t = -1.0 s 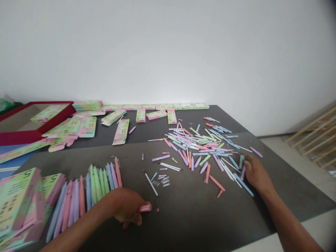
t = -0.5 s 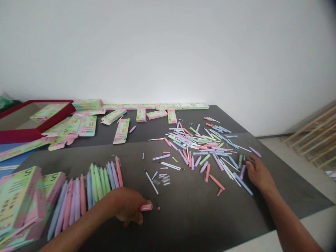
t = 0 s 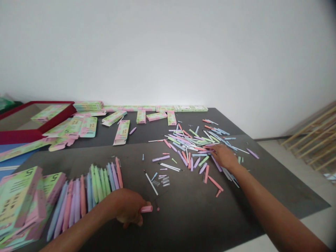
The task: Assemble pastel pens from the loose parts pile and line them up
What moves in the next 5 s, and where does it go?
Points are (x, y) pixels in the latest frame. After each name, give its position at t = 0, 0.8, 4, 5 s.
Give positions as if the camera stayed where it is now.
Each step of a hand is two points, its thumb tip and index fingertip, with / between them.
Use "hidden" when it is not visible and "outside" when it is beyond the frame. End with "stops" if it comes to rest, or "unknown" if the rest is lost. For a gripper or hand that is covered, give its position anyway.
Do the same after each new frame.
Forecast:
purple pen barrel: hidden hidden (134, 172) (130, 181)
left hand: (137, 225)/(145, 219) (135, 227)/(145, 220) (135, 189)/(145, 175) (127, 197)/(136, 168)
right hand: (211, 151)/(208, 149) (208, 151)/(206, 150) (125, 179)/(128, 177) (193, 158)/(195, 161)

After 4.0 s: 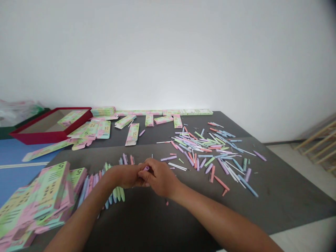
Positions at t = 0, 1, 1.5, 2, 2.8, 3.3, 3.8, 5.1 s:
purple pen barrel: (146, 169) (142, 177) (141, 179) (142, 180) (149, 180) (150, 181) hidden hidden
purple tapered pen section: (198, 165) (198, 165) (198, 167) (202, 166) (162, 171) (165, 176) (167, 173) hidden
left hand: (147, 184)/(155, 173) (140, 190)/(147, 166) (139, 192)/(147, 167) (139, 195)/(148, 169) (144, 197)/(153, 181) (144, 200)/(153, 182) unknown
right hand: (140, 173)/(141, 172) (199, 159)/(202, 162) (197, 164)/(200, 166) (201, 158)/(202, 164) (161, 175)/(163, 170) (160, 180)/(161, 177) (165, 176)/(165, 175) (219, 150)/(218, 152)

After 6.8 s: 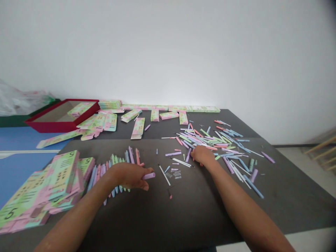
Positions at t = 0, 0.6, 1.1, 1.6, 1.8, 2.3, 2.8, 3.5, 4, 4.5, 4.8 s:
purple pen barrel: (149, 176) (152, 175) (154, 176) (154, 178) (155, 178) (156, 177) (152, 179) stops
pink tapered pen section: (187, 161) (178, 165) (168, 173) (168, 175) (168, 174) (172, 171) (210, 148) hidden hidden hidden hidden
purple tapered pen section: (208, 161) (208, 161) (208, 161) (208, 161) (208, 161) (208, 161) (208, 161) hidden hidden hidden (194, 157)
left hand: (145, 189)/(151, 173) (146, 189)/(153, 173) (149, 192)/(154, 181) (148, 194)/(155, 182) (150, 193)/(155, 184) (150, 193)/(155, 185) (147, 193)/(152, 185) stops
right hand: (193, 153)/(195, 157) (179, 164)/(178, 165) (169, 176)/(165, 174) (167, 178)/(165, 176) (166, 179)/(165, 175) (172, 173)/(171, 173) (210, 149)/(209, 150) (213, 162)/(209, 161) (206, 163)/(204, 158) (208, 158)/(207, 156) (196, 159)/(193, 161)

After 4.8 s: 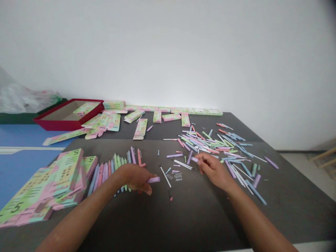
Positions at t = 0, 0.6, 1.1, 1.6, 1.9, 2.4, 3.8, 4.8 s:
purple tapered pen section: (196, 160) (168, 176) (169, 178) (167, 183) (169, 179) (170, 178) (170, 181) (172, 183)
left hand: (148, 194)/(153, 186) (147, 193)/(153, 187) (146, 194)/(152, 189) (146, 194)/(152, 188) (146, 194)/(152, 188) (147, 195)/(154, 187) (151, 198)/(154, 191) (153, 200)/(156, 191)
right hand: (197, 161)/(195, 163) (170, 180)/(164, 178) (171, 183)/(164, 178) (170, 187)/(162, 182) (171, 183)/(165, 178) (172, 183)/(168, 177) (170, 186)/(168, 180) (174, 186)/(171, 185)

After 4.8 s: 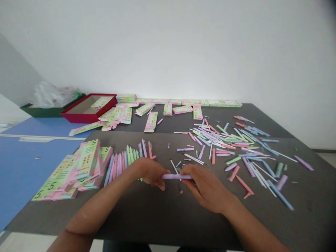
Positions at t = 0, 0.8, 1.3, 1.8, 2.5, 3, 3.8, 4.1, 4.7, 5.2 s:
purple tapered pen section: (182, 176) (183, 177) (186, 173) (218, 156) (222, 159) stops
left hand: (162, 191)/(166, 183) (164, 191)/(168, 183) (161, 188)/(166, 183) (159, 187)/(167, 180) (158, 187)/(166, 181) (157, 186)/(166, 177) (157, 188)/(165, 175) stops
right hand: (184, 180)/(181, 179) (184, 179)/(183, 179) (187, 176)/(183, 174) (215, 157)/(213, 157) (249, 161)/(247, 162) (234, 174)/(231, 169) (231, 179)/(228, 175) (230, 174)/(228, 170) (204, 140)/(203, 141) (201, 139)/(200, 140)

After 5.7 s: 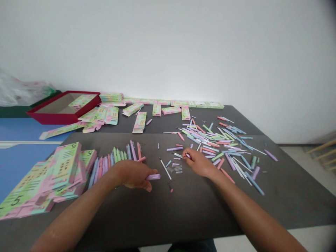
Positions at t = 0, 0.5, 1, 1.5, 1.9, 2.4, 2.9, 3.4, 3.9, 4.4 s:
purple pen barrel: (154, 177) (150, 171) (148, 169) (150, 169) (151, 171) (151, 172) (151, 172) (144, 165) (138, 160) (139, 159)
purple tapered pen section: (188, 155) hidden hidden hidden hidden hidden (170, 178) (204, 159) (205, 157) (189, 142)
white ink refill: (165, 169) (165, 169) (161, 167) (166, 161) (166, 162) (161, 169) (161, 171) (154, 162) (147, 156) (148, 155)
left hand: (147, 190)/(156, 174) (146, 184)/(154, 167) (143, 182)/(152, 163) (146, 184)/(156, 164) (146, 186)/(156, 167) (143, 187)/(154, 170) (145, 189)/(155, 173) (142, 176)/(152, 158) (140, 170)/(149, 151) (138, 170)/(146, 150)
right hand: (186, 157)/(184, 158) (172, 161)/(172, 161) (156, 157)/(158, 158) (175, 148)/(175, 152) (178, 151)/(178, 153) (162, 171)/(163, 177) (159, 181)/(159, 178) (200, 159)/(198, 160) (201, 158)/(200, 159) (188, 143)/(186, 144)

